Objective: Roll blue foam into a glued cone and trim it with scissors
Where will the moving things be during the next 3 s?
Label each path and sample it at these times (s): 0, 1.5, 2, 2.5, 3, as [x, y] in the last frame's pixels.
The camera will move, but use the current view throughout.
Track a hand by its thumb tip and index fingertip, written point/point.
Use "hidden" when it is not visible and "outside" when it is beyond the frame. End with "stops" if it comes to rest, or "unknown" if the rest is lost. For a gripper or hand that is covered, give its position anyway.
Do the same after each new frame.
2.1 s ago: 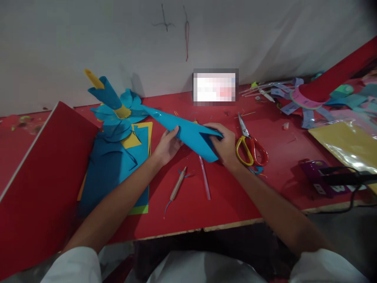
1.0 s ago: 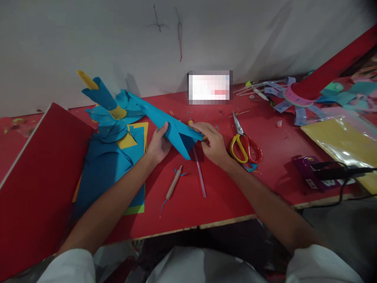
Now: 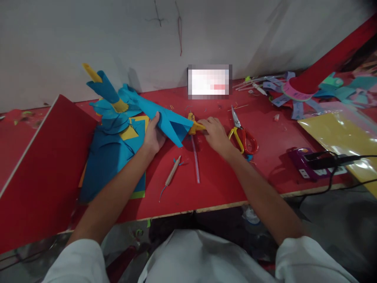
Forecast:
blue foam cone: [165, 120] [165, 119] [165, 117] [169, 118] [174, 121]
scissors with yellow and red handles: [240, 134] [226, 127] [197, 123] [200, 122] [202, 121]
yellow hot glue gun: [196, 127] [197, 115] stops
left hand: [159, 111]/[162, 111] [164, 112]/[164, 113] [166, 113]/[164, 113] [165, 109]/[166, 112] [184, 138]/[168, 147]
right hand: [205, 129]/[197, 123] [225, 134]/[234, 121] [187, 126]/[197, 111] unknown

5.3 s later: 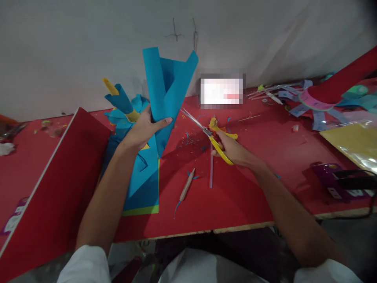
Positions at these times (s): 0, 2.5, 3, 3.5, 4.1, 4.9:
blue foam cone: [166, 98] [180, 118] [180, 118] [180, 119] [184, 121] [183, 120]
left hand: [173, 117]/[166, 101] [191, 128]/[185, 114] [191, 128]/[185, 118] [190, 129]/[184, 120] [194, 134]/[189, 125] [191, 129]/[187, 128]

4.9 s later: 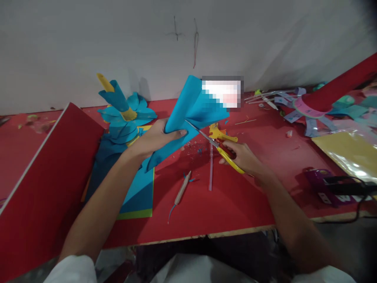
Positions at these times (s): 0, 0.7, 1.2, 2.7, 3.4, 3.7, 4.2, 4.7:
blue foam cone: [181, 122] [180, 121] [182, 124] [182, 124] [182, 128] [184, 129] [183, 131] [182, 136]
left hand: [189, 131]/[185, 130] [189, 131]/[187, 128] [190, 134]/[188, 128] [190, 134]/[187, 126] [191, 137]/[189, 131] [189, 127]/[189, 119] [188, 127]/[184, 123] [188, 130]/[185, 127]

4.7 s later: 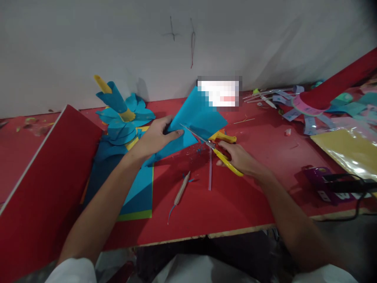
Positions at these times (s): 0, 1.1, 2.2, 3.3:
blue foam cone: [180, 136] [179, 141] [178, 145] hidden
left hand: [186, 131]/[183, 127] [187, 131]/[182, 132] [186, 133]/[179, 137] unknown
right hand: [213, 159]/[216, 154] [211, 156]/[225, 156] stops

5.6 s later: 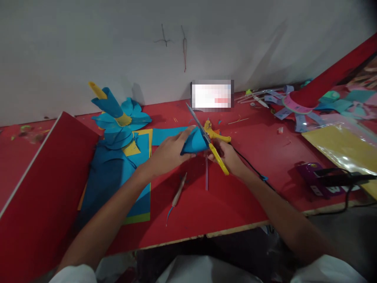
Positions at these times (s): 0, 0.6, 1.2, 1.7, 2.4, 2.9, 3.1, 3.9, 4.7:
blue foam cone: [193, 142] [180, 129] [175, 125] [174, 136] [172, 137] [164, 128] [164, 129] [177, 126] [178, 128]
scissors with yellow and red handles: [210, 144] [217, 137] [211, 143] [211, 145] [211, 144] [216, 139] [216, 139] [211, 142] [212, 143]
left hand: [195, 154]/[195, 126] [183, 141]/[178, 118] [180, 137]/[173, 113] [184, 152]/[183, 129] [182, 152]/[179, 137] [176, 124]/[170, 118] [176, 124]/[169, 118] [181, 137]/[177, 110] [184, 140]/[180, 116]
right hand: [204, 154]/[208, 148] [214, 140]/[214, 145] [206, 153]/[217, 151] [206, 154]/[219, 152] [206, 153]/[225, 152] [208, 148]/[229, 149] [209, 148]/[228, 150] [207, 153]/[211, 147] [206, 152]/[221, 152]

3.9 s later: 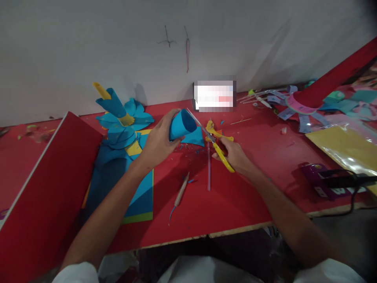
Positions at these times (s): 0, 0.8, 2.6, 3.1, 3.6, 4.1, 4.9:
blue foam cone: [180, 126] [181, 128] [175, 144] [176, 148] [175, 146] [173, 145] [174, 149]
scissors with yellow and red handles: [213, 142] [215, 143] [211, 148] stops
left hand: [183, 137]/[180, 111] [187, 140]/[183, 116] [183, 162]/[181, 148] [181, 168]/[172, 156] [181, 165]/[179, 153] [181, 164]/[172, 153] [179, 169]/[176, 158]
right hand: [209, 153]/[214, 147] [208, 152]/[223, 152] [209, 159]/[211, 150] [209, 159]/[211, 149] [209, 160]/[212, 151] [210, 160]/[212, 151] [209, 159]/[219, 156]

